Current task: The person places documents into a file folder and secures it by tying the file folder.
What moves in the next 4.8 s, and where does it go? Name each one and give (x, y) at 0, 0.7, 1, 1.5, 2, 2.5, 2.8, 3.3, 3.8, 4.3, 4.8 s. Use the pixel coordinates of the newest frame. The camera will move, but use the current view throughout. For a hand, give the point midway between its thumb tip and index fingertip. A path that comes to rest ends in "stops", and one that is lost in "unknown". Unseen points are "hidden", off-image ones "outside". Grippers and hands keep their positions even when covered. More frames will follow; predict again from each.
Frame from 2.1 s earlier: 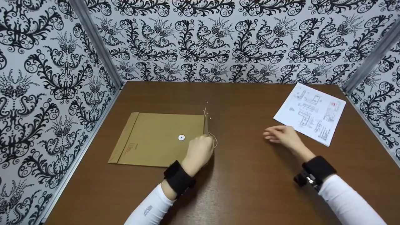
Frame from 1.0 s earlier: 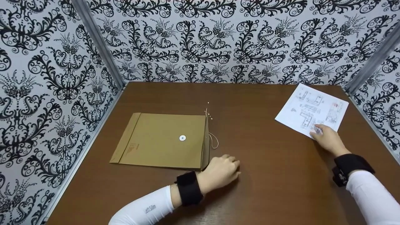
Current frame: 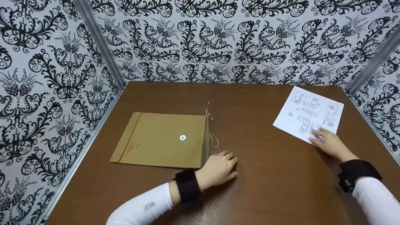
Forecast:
stack of white printed documents: (309, 116) (302, 120) (298, 123) (288, 128) (279, 133) (272, 136) (269, 137) (264, 140) (263, 140) (260, 142) (256, 142)
left hand: (238, 167) (237, 164) (237, 163) (238, 161) (239, 158) (241, 157) (243, 158) (244, 160) (244, 161) (241, 162) (238, 165)
right hand: (312, 137) (308, 144) (305, 147) (297, 153) (289, 159) (282, 162) (279, 163) (274, 167) (274, 166) (278, 152) (279, 145)

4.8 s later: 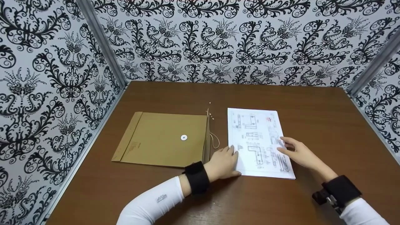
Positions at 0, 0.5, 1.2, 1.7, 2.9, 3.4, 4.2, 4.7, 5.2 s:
stack of white printed documents: (257, 142) (256, 143) (256, 143) (257, 143) (257, 141) (259, 139) (269, 134) (266, 134) (262, 131)
left hand: (239, 165) (238, 165) (238, 165) (238, 166) (238, 166) (238, 164) (237, 154) (235, 149) (232, 141)
right hand: (280, 145) (282, 140) (286, 137) (282, 138) (272, 143) (274, 143) (285, 140) (282, 139) (277, 135)

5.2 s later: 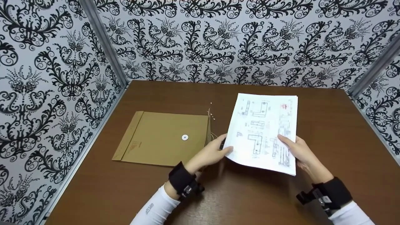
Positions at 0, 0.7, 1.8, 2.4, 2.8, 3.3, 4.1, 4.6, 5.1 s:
stack of white printed documents: (264, 132) (252, 126) (248, 131) (245, 138) (244, 139) (243, 140) (246, 127) (245, 123) (241, 123)
left hand: (233, 141) (222, 133) (212, 134) (208, 137) (207, 137) (206, 137) (205, 125) (213, 128) (212, 127)
right hand: (278, 136) (268, 131) (277, 124) (279, 126) (278, 128) (278, 129) (284, 124) (283, 122) (279, 123)

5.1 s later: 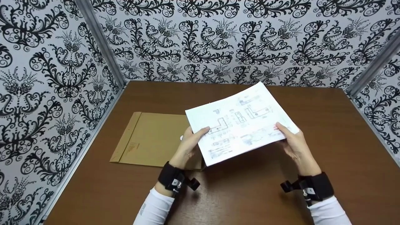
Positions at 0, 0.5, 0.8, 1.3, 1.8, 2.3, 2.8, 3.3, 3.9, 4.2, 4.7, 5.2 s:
stack of white printed documents: (239, 124) (239, 125) (238, 127) (241, 134) (242, 142) (243, 146) (244, 146) (244, 145) (246, 142) (249, 137) stops
left hand: (210, 128) (209, 127) (207, 127) (209, 132) (212, 136) (213, 138) (213, 138) (213, 138) (211, 137) (205, 134) (205, 139) (209, 142)
right hand: (278, 124) (278, 124) (280, 125) (282, 130) (274, 133) (271, 139) (270, 142) (267, 140) (269, 137) (271, 133) stops

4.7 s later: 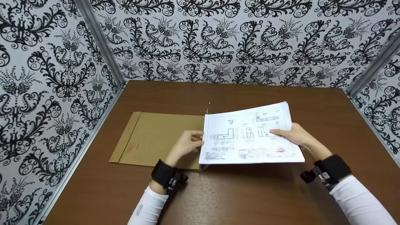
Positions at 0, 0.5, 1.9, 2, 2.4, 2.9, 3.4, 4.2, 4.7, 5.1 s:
stack of white printed documents: (250, 136) (252, 136) (251, 136) (250, 136) (248, 135) (248, 134) (246, 134) (244, 138) (242, 140) (239, 140)
left hand: (205, 139) (209, 143) (211, 146) (211, 146) (210, 145) (207, 143) (204, 146) (200, 146) stops
right hand: (272, 131) (274, 131) (272, 130) (271, 130) (269, 129) (269, 129) (266, 131) (264, 136) (262, 140) (255, 139)

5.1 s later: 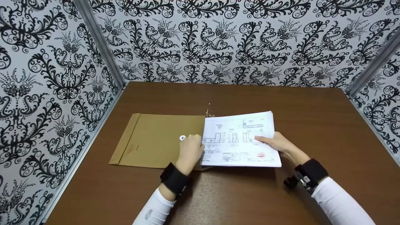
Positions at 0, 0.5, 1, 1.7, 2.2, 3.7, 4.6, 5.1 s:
stack of white printed documents: (239, 141) (233, 140) (228, 139) (223, 138) (222, 138) (220, 139) (214, 139) (213, 139)
right hand: (256, 139) (245, 138) (236, 137) (228, 136) (224, 135) (231, 138) (221, 136) (218, 134)

